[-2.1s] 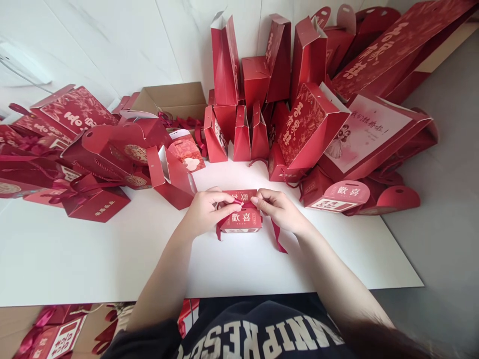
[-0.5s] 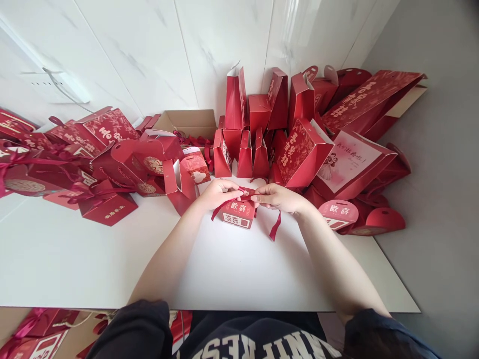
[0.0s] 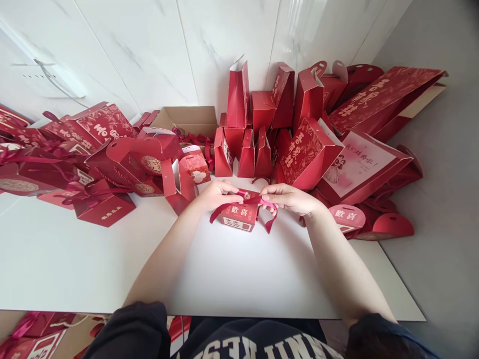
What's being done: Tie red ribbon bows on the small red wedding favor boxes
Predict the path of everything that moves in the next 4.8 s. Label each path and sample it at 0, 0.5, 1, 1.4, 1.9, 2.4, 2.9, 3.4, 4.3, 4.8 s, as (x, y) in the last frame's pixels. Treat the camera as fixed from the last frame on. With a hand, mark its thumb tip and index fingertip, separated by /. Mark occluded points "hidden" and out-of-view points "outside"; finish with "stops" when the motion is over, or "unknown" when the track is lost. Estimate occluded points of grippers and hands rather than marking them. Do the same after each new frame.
small red wedding favor box: (240, 211) (239, 217) (243, 205) (248, 203) (256, 212) (258, 213) stops
left hand: (244, 200)/(245, 197) (245, 206)/(248, 201) (244, 196)/(244, 189) (240, 186)/(236, 202) (242, 196)/(230, 207) (250, 206)/(236, 216) (245, 207)/(232, 211) (252, 209)/(254, 210) (252, 204)/(253, 211) (254, 203)/(251, 209)
right hand: (263, 198)/(263, 206) (249, 200)/(241, 201) (258, 193)/(253, 193) (264, 182)/(262, 199) (266, 201)/(275, 214) (260, 204)/(276, 214) (264, 200)/(264, 203) (263, 204)/(259, 207) (263, 202)/(262, 207) (262, 202)/(263, 207)

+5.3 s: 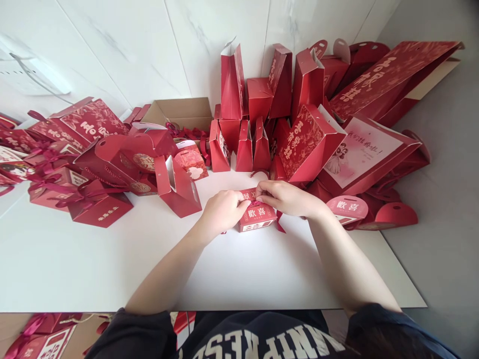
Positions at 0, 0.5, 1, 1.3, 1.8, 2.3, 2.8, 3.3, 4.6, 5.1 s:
left hand: (250, 201)/(239, 213) (248, 206)/(242, 212) (244, 206)/(239, 211) (243, 210)/(236, 217) (246, 222)/(246, 221) (252, 215)/(253, 214) (253, 204)/(255, 203) (252, 199)/(253, 201) (248, 207)/(250, 203) (252, 202)/(251, 199)
right hand: (261, 197)/(265, 202) (258, 201)/(267, 205) (258, 195)/(263, 200) (260, 193)/(265, 199) (261, 193)/(265, 198) (259, 193)/(265, 198) (258, 192)/(263, 198) (259, 190)/(263, 196) (257, 203)/(242, 201) (256, 203)/(252, 198)

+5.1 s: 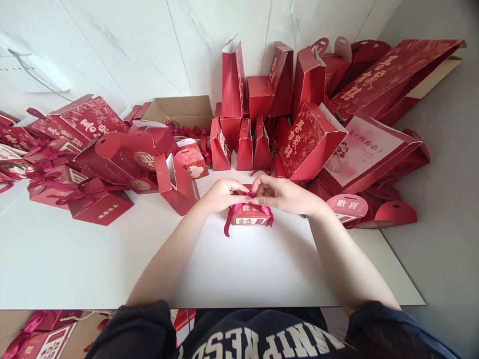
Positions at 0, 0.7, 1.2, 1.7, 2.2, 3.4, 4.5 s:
left hand: (252, 200)/(252, 197) (252, 200)/(245, 197) (250, 198)/(246, 197) (249, 194)/(244, 196) (249, 192)/(244, 195) (245, 199)/(223, 206) (240, 207)/(239, 213)
right hand: (256, 201)/(252, 196) (253, 199)/(251, 196) (253, 200)/(251, 198) (254, 198)/(253, 201) (255, 197)/(251, 200) (258, 193)/(270, 203) (262, 191)/(274, 196)

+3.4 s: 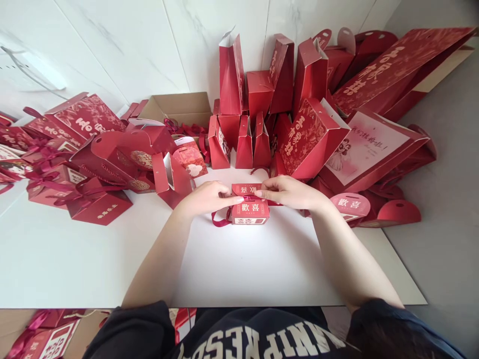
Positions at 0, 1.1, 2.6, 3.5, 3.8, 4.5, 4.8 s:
left hand: (244, 199)/(222, 206) (238, 207)/(238, 213) (248, 200)/(251, 196) (248, 202)/(249, 200) (249, 206)/(250, 200) (249, 200)/(250, 200) (249, 198)/(250, 199)
right hand: (257, 193)/(269, 202) (261, 190)/(273, 195) (261, 203)/(249, 199) (256, 200)/(244, 199) (256, 200)/(243, 200) (254, 194)/(250, 197) (260, 196)/(259, 198)

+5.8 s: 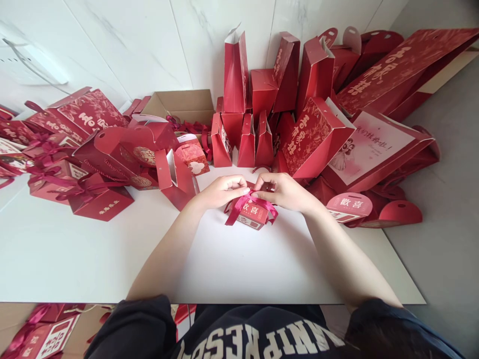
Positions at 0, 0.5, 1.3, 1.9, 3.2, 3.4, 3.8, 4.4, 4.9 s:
left hand: (250, 190)/(244, 195) (250, 189)/(243, 195) (250, 188)/(242, 195) (245, 198)/(245, 190) (241, 199)/(231, 206) (240, 208)/(234, 211) (248, 205)/(249, 207) (250, 193)/(248, 198) (250, 196)/(247, 199)
right hand: (255, 194)/(257, 195) (255, 199)/(256, 197) (257, 195)/(254, 192) (284, 196)/(278, 196) (263, 192)/(275, 200) (264, 192)/(275, 200) (262, 193)/(275, 199) stops

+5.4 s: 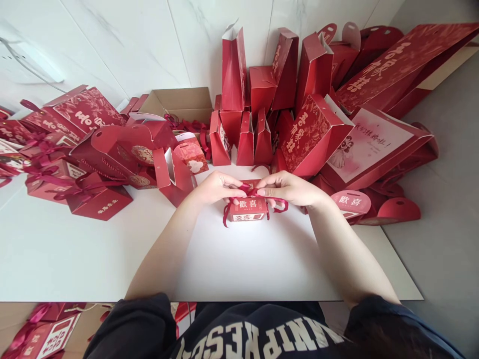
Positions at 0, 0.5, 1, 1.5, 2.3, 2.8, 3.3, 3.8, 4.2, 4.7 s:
left hand: (246, 195)/(248, 191) (248, 200)/(252, 192) (250, 191)/(249, 198) (249, 192)/(248, 193) (248, 188)/(243, 190) (247, 185)/(240, 191) (250, 199)/(243, 190) (241, 192)/(248, 193) (240, 192)/(243, 194) (240, 196)/(234, 193)
right hand: (257, 193)/(259, 201) (252, 195)/(240, 194) (251, 197)/(248, 189) (255, 191)/(254, 193) (248, 192)/(251, 191) (252, 193)/(249, 198) (253, 194)/(248, 199) (256, 191)/(248, 190) (251, 194)/(245, 193) (252, 194)/(248, 195)

